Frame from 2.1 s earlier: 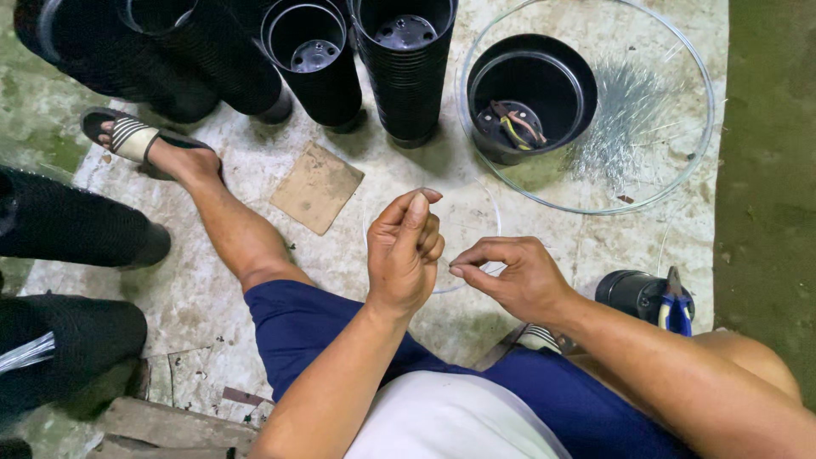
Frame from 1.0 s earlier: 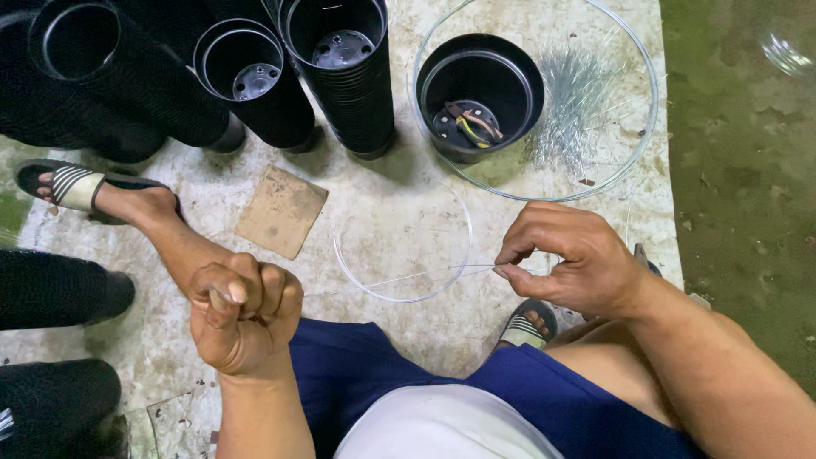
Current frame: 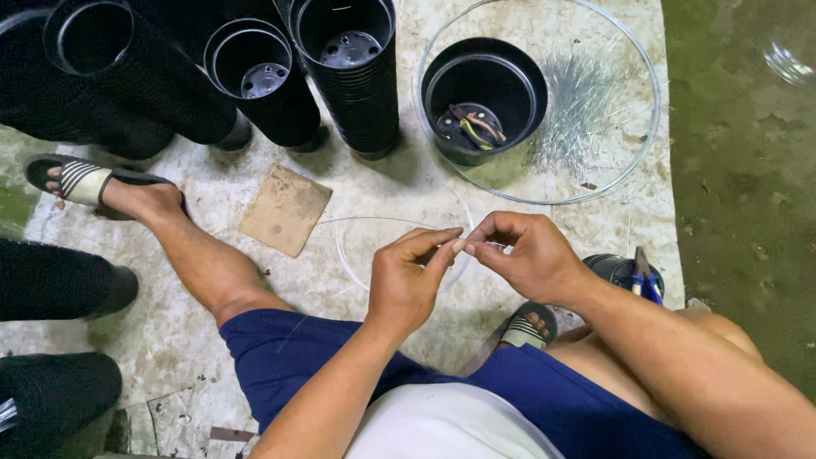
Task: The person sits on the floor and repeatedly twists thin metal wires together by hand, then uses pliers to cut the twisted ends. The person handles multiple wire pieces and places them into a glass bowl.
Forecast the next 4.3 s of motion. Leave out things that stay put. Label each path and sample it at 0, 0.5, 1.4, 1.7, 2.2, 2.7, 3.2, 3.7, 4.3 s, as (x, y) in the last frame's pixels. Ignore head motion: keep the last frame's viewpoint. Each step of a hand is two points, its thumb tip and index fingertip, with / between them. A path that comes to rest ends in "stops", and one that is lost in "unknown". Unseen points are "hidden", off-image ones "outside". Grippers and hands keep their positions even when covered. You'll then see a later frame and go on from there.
long thin metal wire strands: (414, 224) (422, 221) (438, 214) (424, 199) (379, 251) (427, 187) (354, 254) (424, 189) (416, 217)
left hand: (460, 245)/(460, 233) (457, 245)/(460, 242) (454, 256)/(447, 268) (456, 262)/(458, 281) (451, 275)/(446, 278) (456, 276)/(454, 294) (457, 276)/(454, 272) (458, 270)/(454, 287) (453, 269)/(460, 244)
right hand: (468, 249)/(469, 248) (477, 249)/(469, 251) (474, 262)/(473, 256) (477, 282)/(474, 273) (470, 275)/(469, 283) (488, 299)/(469, 279) (474, 274)/(473, 280) (471, 282)/(469, 274) (470, 268)/(471, 260)

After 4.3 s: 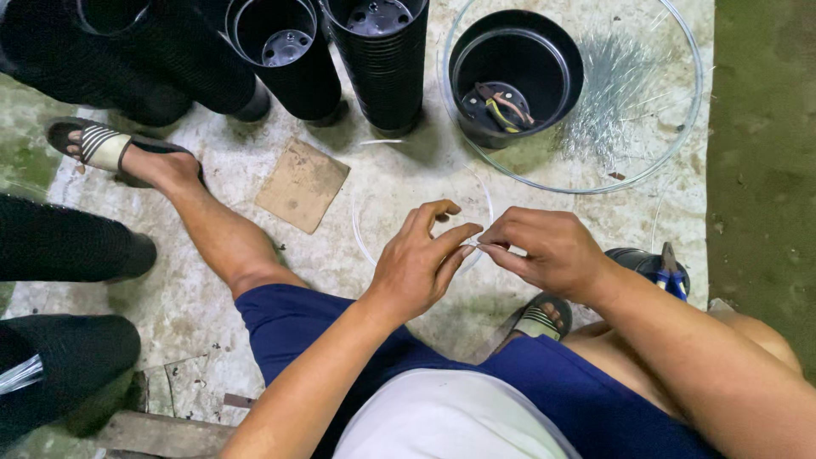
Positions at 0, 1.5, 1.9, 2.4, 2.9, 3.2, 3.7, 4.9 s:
long thin metal wire strands: (433, 198) (505, 206) (473, 207) (470, 207) (444, 200) (446, 210) (434, 201) (444, 199)
short metal wire piece: hidden hidden hidden hidden hidden hidden (549, 96) (473, 178)
left hand: (469, 252)/(478, 227) (446, 253)/(436, 211) (502, 207)/(507, 198) (481, 204)/(482, 190) (456, 199)/(461, 193) (460, 209)/(466, 205) (445, 197)/(452, 192) (459, 187)/(471, 181)
right hand: (487, 252)/(488, 244) (574, 161)/(581, 180) (512, 199)/(511, 209) (495, 194)/(494, 202) (558, 129)/(558, 117) (551, 131)/(552, 132) (570, 96)/(572, 94) (491, 177)/(482, 174)

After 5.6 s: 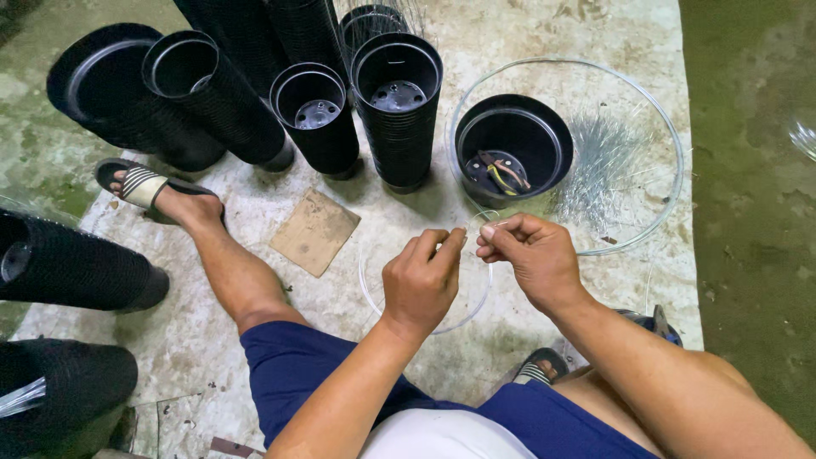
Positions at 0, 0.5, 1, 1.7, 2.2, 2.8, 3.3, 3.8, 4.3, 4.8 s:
long thin metal wire strands: (446, 245) (437, 262) (438, 266) (438, 273) (435, 271) (434, 271) (443, 292) (445, 292) (435, 266) (438, 273)
short metal wire piece: (485, 215) (479, 239) (482, 246) (480, 254) (475, 256) (463, 258) (476, 282) (492, 282) (475, 248) (466, 265)
left hand: (456, 248)/(462, 228) (452, 259)/(452, 249) (456, 266)/(458, 255) (454, 272)/(457, 264) (453, 271)/(455, 272) (457, 262)/(456, 260) (467, 292)/(469, 287) (466, 297)/(471, 290) (454, 261)/(456, 255) (455, 267)/(456, 259)
right hand: (491, 231)/(487, 233) (499, 235)/(480, 242) (491, 246)/(485, 246) (483, 254)/(476, 255) (480, 261)/(478, 258) (471, 274)/(470, 265) (484, 278)/(480, 271) (486, 283)/(483, 288) (475, 266)/(472, 259) (472, 275)/(470, 266)

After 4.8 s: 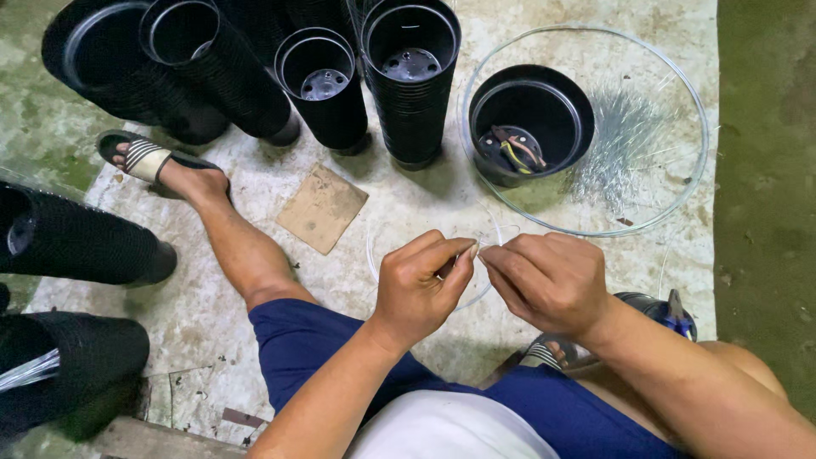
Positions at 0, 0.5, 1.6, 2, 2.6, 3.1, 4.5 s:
long thin metal wire strands: (453, 259) (457, 284) (452, 260) (453, 266) (449, 286) (424, 283) (388, 279)
short metal wire piece: (482, 251) (493, 281) (500, 248) (486, 254) (501, 293) (494, 287) (491, 285)
left hand: (471, 253)/(472, 244) (480, 294)/(483, 294) (475, 261)/(474, 248) (477, 263)/(476, 255) (475, 294)/(477, 292) (480, 295)/(478, 289) (471, 296)/(470, 286)
right hand: (488, 261)/(487, 252) (500, 273)/(498, 276) (489, 266)/(485, 262) (490, 266)/(490, 257) (491, 282)/(491, 283) (495, 280)/(499, 292) (490, 294)/(490, 276)

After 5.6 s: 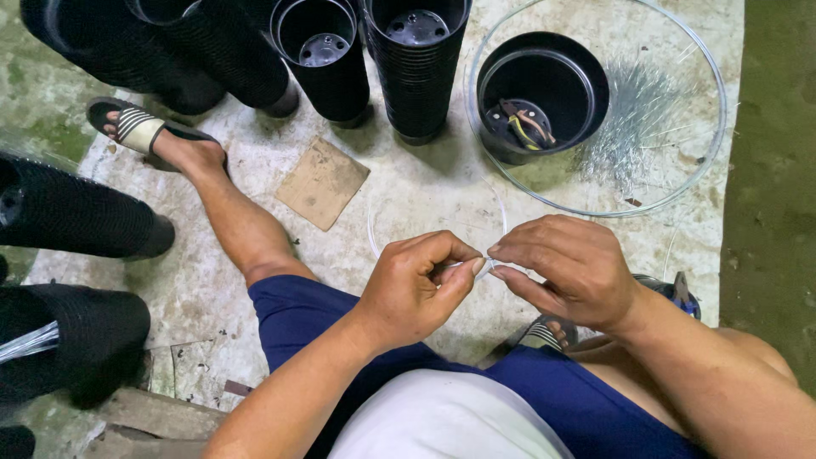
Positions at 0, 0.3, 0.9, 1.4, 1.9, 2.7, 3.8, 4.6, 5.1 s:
long thin metal wire strands: (414, 268) (414, 269) (387, 265) (387, 253) (438, 212) (509, 155) (571, 152) (533, 152) (533, 156)
short metal wire piece: (488, 265) (488, 263) (502, 285) (485, 275) (508, 237) (493, 245) (478, 245) (449, 249) (458, 251)
blue and cream handled pliers: (682, 295) (682, 295) (682, 295) (682, 295) (682, 295) (682, 295) (742, 272) (503, 284) (512, 283)
left hand: (474, 270)/(471, 269) (476, 272)/(475, 269) (482, 290)/(468, 293) (480, 286)/(473, 278) (479, 259)/(473, 245) (505, 258)/(501, 247) (477, 253)/(481, 244) (450, 260)/(450, 250) (460, 259)/(461, 248)
right hand: (495, 271)/(499, 253) (497, 269)/(499, 258) (496, 276)/(499, 288) (496, 280)/(499, 280) (509, 244)/(512, 240) (704, 223)/(711, 193) (730, 285)/(749, 292) (505, 304)/(500, 276) (517, 304)/(514, 282)

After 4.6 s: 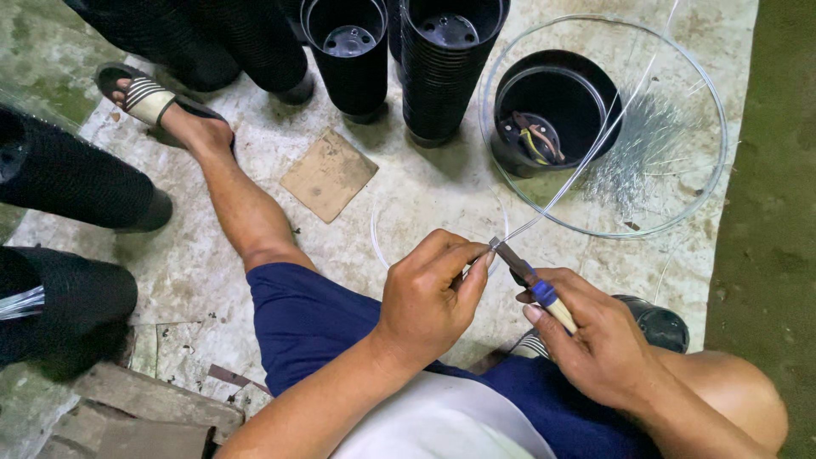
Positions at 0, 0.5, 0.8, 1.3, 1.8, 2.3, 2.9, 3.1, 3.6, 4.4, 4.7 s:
long thin metal wire strands: (584, 163) (581, 168) (582, 161) (588, 163) (598, 172) (598, 184) (625, 177) (618, 181) (607, 177) (604, 183) (598, 189)
short metal wire piece: (485, 251) (492, 254) (493, 252) (496, 250) (499, 259) (483, 285) (499, 276) (494, 286) (505, 255) stops
blue and cream handled pliers: (541, 291) (548, 290) (546, 289) (548, 292) (552, 299) (555, 304) (559, 307) (561, 304) (550, 301) stops
left hand: (485, 262)/(486, 252) (494, 262)/(495, 251) (495, 258)/(496, 246) (495, 259)/(496, 256) (500, 262)/(504, 267) (497, 264)/(507, 274) (499, 267)/(512, 279) (504, 264)/(512, 265) (505, 269)/(502, 243) stops
right hand: (529, 311)/(525, 283) (539, 312)/(539, 290) (538, 313)/(534, 294) (534, 313)/(529, 294) (537, 319)/(535, 302) (538, 321)/(538, 309) (540, 321)/(545, 312) (542, 320)/(543, 308) (537, 317)/(538, 297) (531, 320)/(522, 308) (530, 316)/(530, 296)

